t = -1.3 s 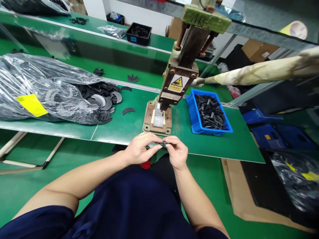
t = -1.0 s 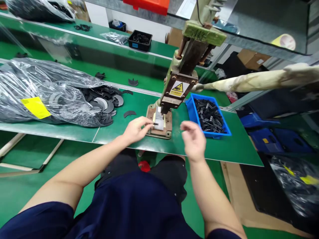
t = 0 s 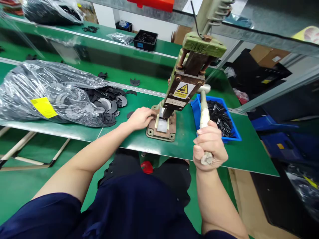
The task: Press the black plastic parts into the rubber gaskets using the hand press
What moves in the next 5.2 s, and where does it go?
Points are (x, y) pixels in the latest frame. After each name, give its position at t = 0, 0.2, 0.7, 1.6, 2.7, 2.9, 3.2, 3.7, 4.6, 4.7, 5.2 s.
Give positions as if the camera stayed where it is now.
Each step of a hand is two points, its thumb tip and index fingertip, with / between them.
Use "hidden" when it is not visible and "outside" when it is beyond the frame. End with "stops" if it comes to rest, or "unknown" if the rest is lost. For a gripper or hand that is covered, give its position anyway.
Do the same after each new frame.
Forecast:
curved black rubber gasket: (130, 114) (134, 113) (137, 110) (150, 115) (160, 120) (163, 119) stops
curved black rubber gasket: (132, 92) (132, 92) (132, 92) (132, 92) (132, 92) (132, 92) (135, 92) (145, 99) (158, 111) stops
left hand: (151, 116)/(154, 115) (133, 113)/(134, 109) (136, 113)/(134, 113) (152, 113)/(148, 114) (166, 114)/(162, 115) (152, 100)/(150, 103) (132, 95)/(134, 91) (142, 103)/(143, 100) (158, 115)/(154, 116) (160, 115)/(155, 116) (161, 116)/(156, 116)

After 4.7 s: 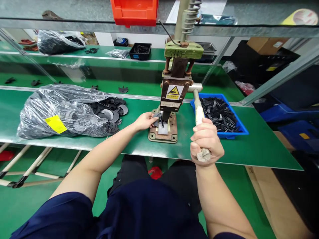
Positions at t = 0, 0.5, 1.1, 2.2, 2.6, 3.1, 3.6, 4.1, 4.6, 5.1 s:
tape-wrapped press lever: (199, 116) (198, 116) (197, 113) (250, 74) stops
small black plastic part: hidden hidden hidden (163, 148) (159, 148) (157, 146) (140, 87) (137, 88) stops
small black plastic part: hidden hidden hidden hidden hidden hidden hidden hidden (223, 118) (187, 138)
curved black rubber gasket: (162, 123) (162, 123) (162, 123) (165, 144) (163, 138) (158, 138) (143, 91) (137, 90) stops
curved black rubber gasket: (157, 115) (157, 116) (156, 117) (148, 147) (151, 146) (147, 151) (141, 91) (137, 90) stops
left hand: (159, 119)/(155, 120) (160, 119)/(155, 120) (161, 120)/(157, 122) (165, 142)/(156, 142) (161, 142)/(153, 144) (161, 142)/(155, 140) (145, 93)/(144, 95) (146, 112)/(145, 110) (147, 119)/(144, 118) (158, 137)/(158, 132)
right hand: (191, 143)/(194, 146) (191, 142)/(193, 145) (195, 140)/(197, 140) (164, 147)/(163, 143) (163, 147)/(163, 145) (162, 149)/(160, 144) (187, 142)/(186, 136) (215, 123)/(219, 117) (223, 119)/(225, 118) (190, 143)/(197, 134)

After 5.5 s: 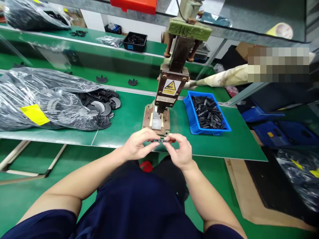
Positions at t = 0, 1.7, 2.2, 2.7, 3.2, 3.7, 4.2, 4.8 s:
tape-wrapped press lever: (244, 74) hidden (189, 113) (189, 110) (190, 110) (192, 111) stops
small black plastic part: (161, 140) (154, 116) (154, 116) (154, 116) (154, 116) (154, 116) hidden hidden
curved black rubber gasket: hidden hidden hidden hidden (117, 101) (136, 104) (153, 117) (153, 117)

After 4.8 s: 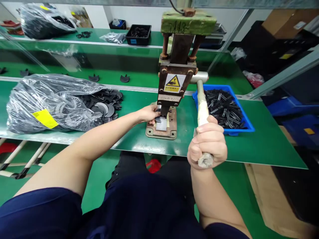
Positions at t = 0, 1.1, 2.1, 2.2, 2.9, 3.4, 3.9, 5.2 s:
tape-wrapped press lever: (203, 113) (200, 113) (196, 114) (196, 114) (195, 112) (195, 112) (266, 57) (283, 56)
curved black rubber gasket: (158, 118) (162, 117) (162, 117) (162, 117) (162, 117) (162, 117) (157, 116) (165, 145)
curved black rubber gasket: hidden (118, 95) (151, 111) (151, 111) (153, 110) (153, 112) (145, 118) (150, 145)
left hand: (166, 115)/(162, 114) (118, 96)/(121, 92) (156, 112)/(152, 115) (157, 112)/(154, 115) (159, 113)/(153, 115) (160, 115)/(155, 117) (155, 116)/(149, 119) (162, 142)/(156, 144)
right hand: (193, 146)/(196, 149) (191, 144)/(197, 148) (191, 144)/(197, 147) (191, 144)/(197, 147) (192, 144)/(197, 149) (191, 144)/(196, 148) (230, 92)/(288, 53) (162, 145)/(163, 144)

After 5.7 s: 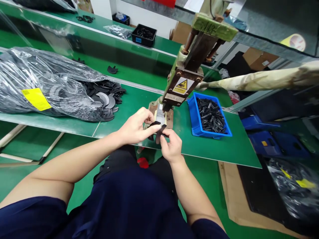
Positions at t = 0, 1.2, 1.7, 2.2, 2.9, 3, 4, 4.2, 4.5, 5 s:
tape-wrapped press lever: (259, 80) (259, 80) (259, 80) (259, 80) (259, 80) (259, 80) (273, 80) (261, 90) (205, 112) (203, 111)
small black plastic part: (162, 133) (148, 75) (156, 74) stops
small black plastic part: hidden hidden hidden (219, 123) (203, 124) (198, 128) (161, 114) stops
curved black rubber gasket: (160, 132) (147, 80) (155, 76) stops
curved black rubber gasket: (156, 125) (146, 80) (155, 76) stops
left hand: (160, 128)/(154, 126) (149, 82)/(146, 83) (148, 100)/(146, 101) (149, 113)/(145, 113) (146, 110)/(142, 111) (146, 112)/(143, 112) (155, 113)/(158, 114) (157, 116)/(161, 116) (158, 115)/(161, 116) (125, 105)/(118, 98)
right hand: (161, 137)/(160, 133) (180, 135)/(180, 133) (183, 135)/(180, 133) (215, 121)/(220, 121) (202, 124)/(202, 124) (197, 128)/(197, 127) outside (284, 79)/(264, 90) (199, 137)/(199, 145) (196, 138)/(193, 140)

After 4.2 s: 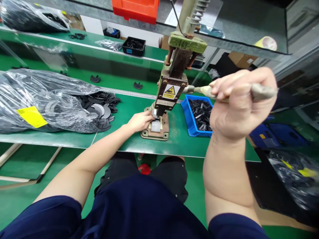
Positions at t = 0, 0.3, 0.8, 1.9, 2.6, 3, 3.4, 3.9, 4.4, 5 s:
tape-wrapped press lever: (229, 92) (191, 114) (190, 113) (191, 114) (190, 115) (191, 115) (191, 116) (191, 115) (189, 115) (188, 114)
curved black rubber gasket: hidden hidden hidden (120, 110) (148, 116) (152, 120) (153, 120) stops
curved black rubber gasket: hidden hidden hidden (134, 118) (134, 118) (134, 118) (134, 118) (134, 118) (130, 112) (139, 114)
left hand: (151, 121)/(155, 120) (152, 120)/(156, 121) (120, 114)/(112, 108) (118, 112)/(118, 108) (151, 117)/(145, 115) (158, 118)/(152, 116) (159, 120)/(156, 118) (134, 116)/(132, 113) (139, 118)/(135, 119) (150, 117)/(146, 117)
right hand: (241, 83)/(232, 92) (188, 138)/(190, 146) (186, 140)/(185, 142) (184, 139)/(187, 142) (186, 140)/(187, 143) (185, 140)/(187, 143) (187, 140)/(188, 144) (185, 140)/(187, 142) stops

